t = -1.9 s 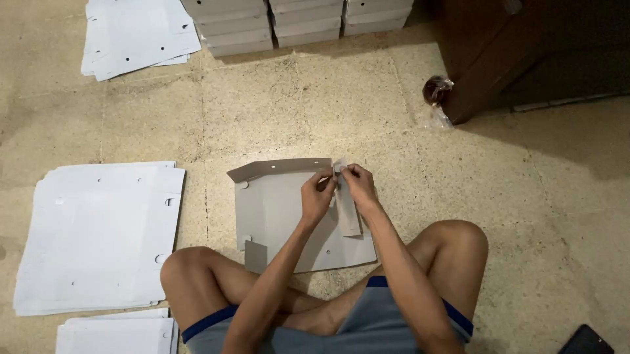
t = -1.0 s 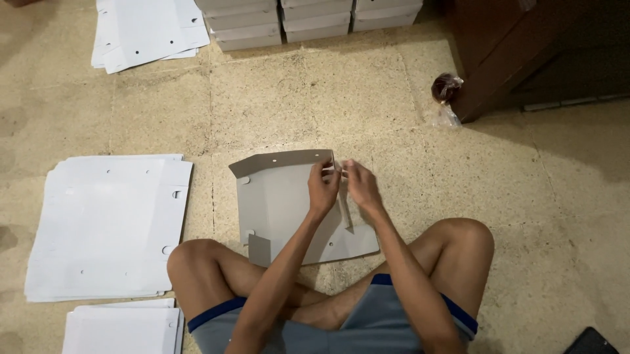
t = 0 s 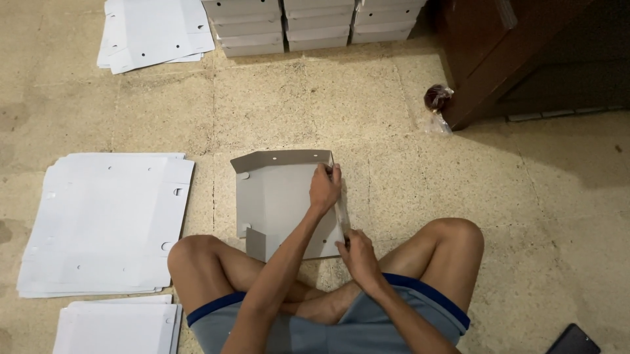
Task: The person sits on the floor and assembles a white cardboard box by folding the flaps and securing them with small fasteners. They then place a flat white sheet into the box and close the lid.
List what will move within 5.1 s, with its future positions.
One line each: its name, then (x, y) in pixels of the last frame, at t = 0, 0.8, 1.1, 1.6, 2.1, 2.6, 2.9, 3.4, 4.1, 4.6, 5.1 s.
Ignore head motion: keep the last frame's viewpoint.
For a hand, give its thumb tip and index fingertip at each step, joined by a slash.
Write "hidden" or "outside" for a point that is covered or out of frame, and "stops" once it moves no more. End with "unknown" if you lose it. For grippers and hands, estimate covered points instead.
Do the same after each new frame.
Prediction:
deep cardboard box base with holes: (290, 205) (289, 195) (287, 191) (286, 190) (287, 189) (283, 188) (286, 190) (301, 206) (304, 206) (308, 211) (307, 216)
left hand: (337, 165)/(331, 171) (341, 235)/(333, 217) (335, 224)/(331, 221) (332, 222)/(328, 221) (333, 223)/(329, 220) (330, 222)/(330, 217) (329, 234)/(330, 229) (259, 214)/(243, 198) (257, 191)/(265, 189) (263, 191)/(269, 192) (264, 189)/(266, 196)
right hand: (338, 241)/(345, 240) (332, 202)/(338, 212) (338, 209)/(341, 198) (340, 215)/(338, 221) (338, 211)/(335, 221) (333, 209)/(331, 216) (338, 207)/(337, 220) (344, 179)/(354, 171) (326, 154)/(320, 152) (316, 156)/(324, 151) (314, 166)/(320, 178)

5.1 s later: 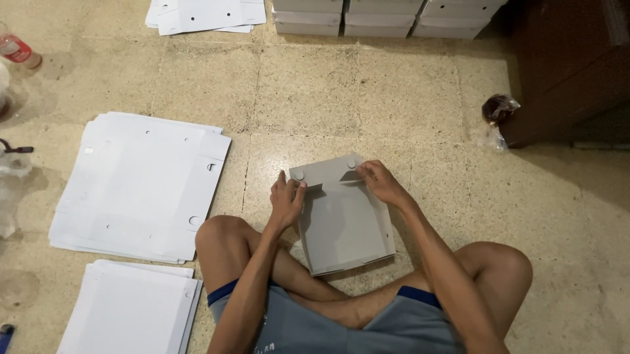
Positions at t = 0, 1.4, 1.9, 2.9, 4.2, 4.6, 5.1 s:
deep cardboard box base with holes: (343, 216) (333, 205) (330, 212) (327, 215) stops
left hand: (303, 182)/(302, 188) (372, 231)/(368, 216) (366, 255)/(366, 251) (358, 250)/(361, 247) (357, 251)/(364, 243) (358, 250)/(358, 253) (364, 239)/(360, 232)
right hand: (359, 165)/(361, 178) (382, 229)/(379, 229) (371, 238)/(370, 242) (369, 244)/(369, 254) (366, 246)/(361, 251) (367, 245)/(371, 265) (377, 235)/(373, 238)

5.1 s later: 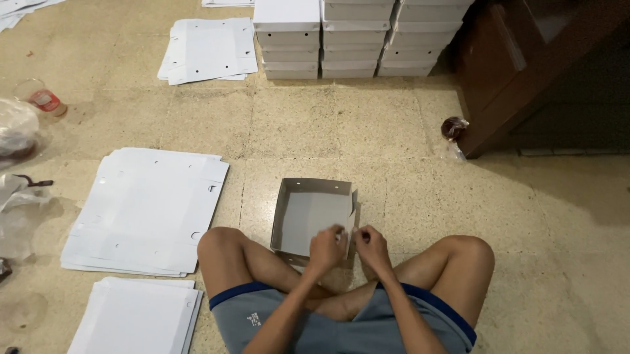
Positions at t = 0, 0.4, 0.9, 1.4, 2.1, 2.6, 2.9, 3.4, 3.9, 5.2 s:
deep cardboard box base with holes: (313, 221) (315, 218) (316, 220) (314, 219) (314, 219) (312, 219) (315, 218) (316, 218) (319, 215) (315, 200)
left hand: (346, 234)/(343, 230) (354, 195)/(348, 192) (347, 196)/(346, 196) (345, 196)/(345, 193) (347, 200)/(347, 196) (350, 202)/(351, 194) (353, 204)/(354, 193) (290, 188)/(276, 174) (286, 186)/(292, 178) (287, 220)/(275, 222)
right hand: (358, 231)/(356, 236) (356, 195)/(357, 199) (359, 198)/(354, 200) (357, 197)/(352, 198) (357, 195)/(356, 195) (353, 195)/(348, 200) (355, 192)/(350, 198) (345, 194)/(354, 185) (345, 182)/(340, 174) (341, 219)/(354, 207)

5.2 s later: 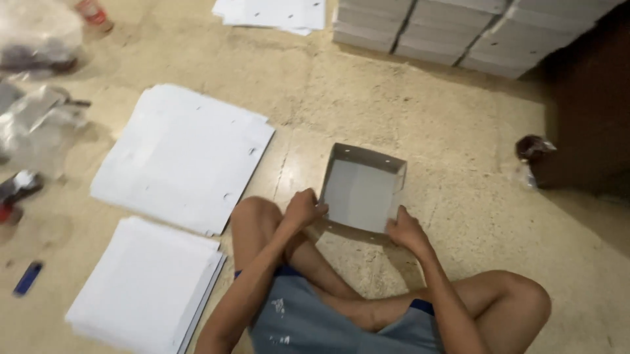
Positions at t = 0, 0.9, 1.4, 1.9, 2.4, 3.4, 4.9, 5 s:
deep cardboard box base with holes: (362, 193) (358, 175) stops
shallow cardboard lid sheet: (148, 285) (148, 285) (148, 285) (154, 281) (155, 280) (156, 281) (102, 263) (178, 249)
left hand: (329, 207)/(314, 205) (293, 214)/(293, 203) (150, 321)/(150, 316) (153, 332)/(128, 331) (151, 326)/(119, 330) (189, 312)/(149, 303) outside (91, 310)/(114, 303)
right hand: (388, 222)/(402, 210) (393, 203)/(411, 197) (252, 238)/(244, 231) (188, 273)/(202, 248) (180, 266)/(186, 246) (188, 256)/(194, 251) (202, 226)/(192, 219) (221, 239)/(222, 213)

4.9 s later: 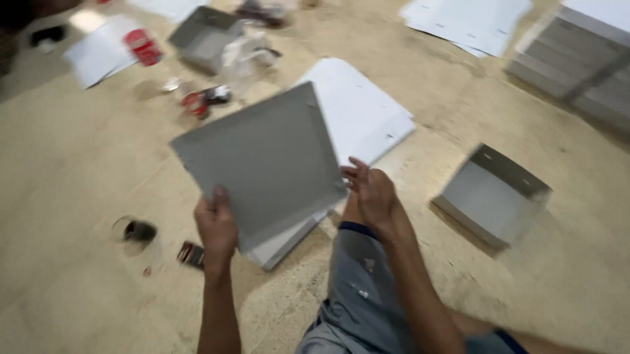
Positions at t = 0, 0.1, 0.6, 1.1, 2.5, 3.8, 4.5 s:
deep cardboard box base with holes: (492, 197) (492, 197) (492, 197) (475, 178) (445, 158) stops
shallow cardboard lid sheet: (263, 165) (315, 181) (503, 251) (503, 256) (476, 258) (471, 261) (472, 261)
left hand: (218, 188)/(229, 203) (273, 185)/(279, 190) (442, 214)/(453, 201) (445, 188)/(446, 188) (557, 257)/(568, 256) (553, 260)/(554, 259) (557, 265)/(559, 262)
right hand: (365, 165)/(350, 159) (382, 179)/(383, 162) (579, 290)/(579, 276) (585, 291)/(585, 281) (569, 274)/(563, 274) (566, 269)/(559, 267) (567, 270)/(558, 266)

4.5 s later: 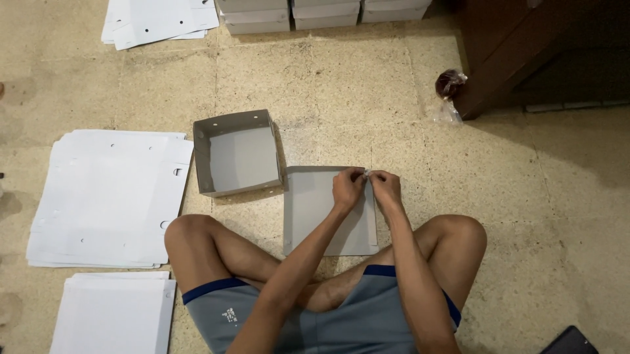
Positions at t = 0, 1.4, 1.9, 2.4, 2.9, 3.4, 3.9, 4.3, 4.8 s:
shallow cardboard lid sheet: (330, 210) (329, 211) (330, 210) (323, 201) (323, 197) (321, 193) (319, 181) (318, 175) (323, 166)
left hand: (364, 177)/(365, 172) (362, 181)/(367, 174) (353, 191)/(355, 184) (374, 249)/(356, 221) (367, 234)/(362, 232) (361, 236)/(356, 235) (355, 219)/(353, 218) (355, 216)/(352, 217) (353, 206)/(352, 205)
right hand: (371, 175)/(368, 174) (366, 172)/(362, 173) (362, 174)/(363, 177) (360, 206)/(373, 204) (368, 219)/(367, 226) (367, 215)/(369, 224) (362, 213)/(358, 219) (361, 208)/(358, 213) (362, 202)/(358, 204)

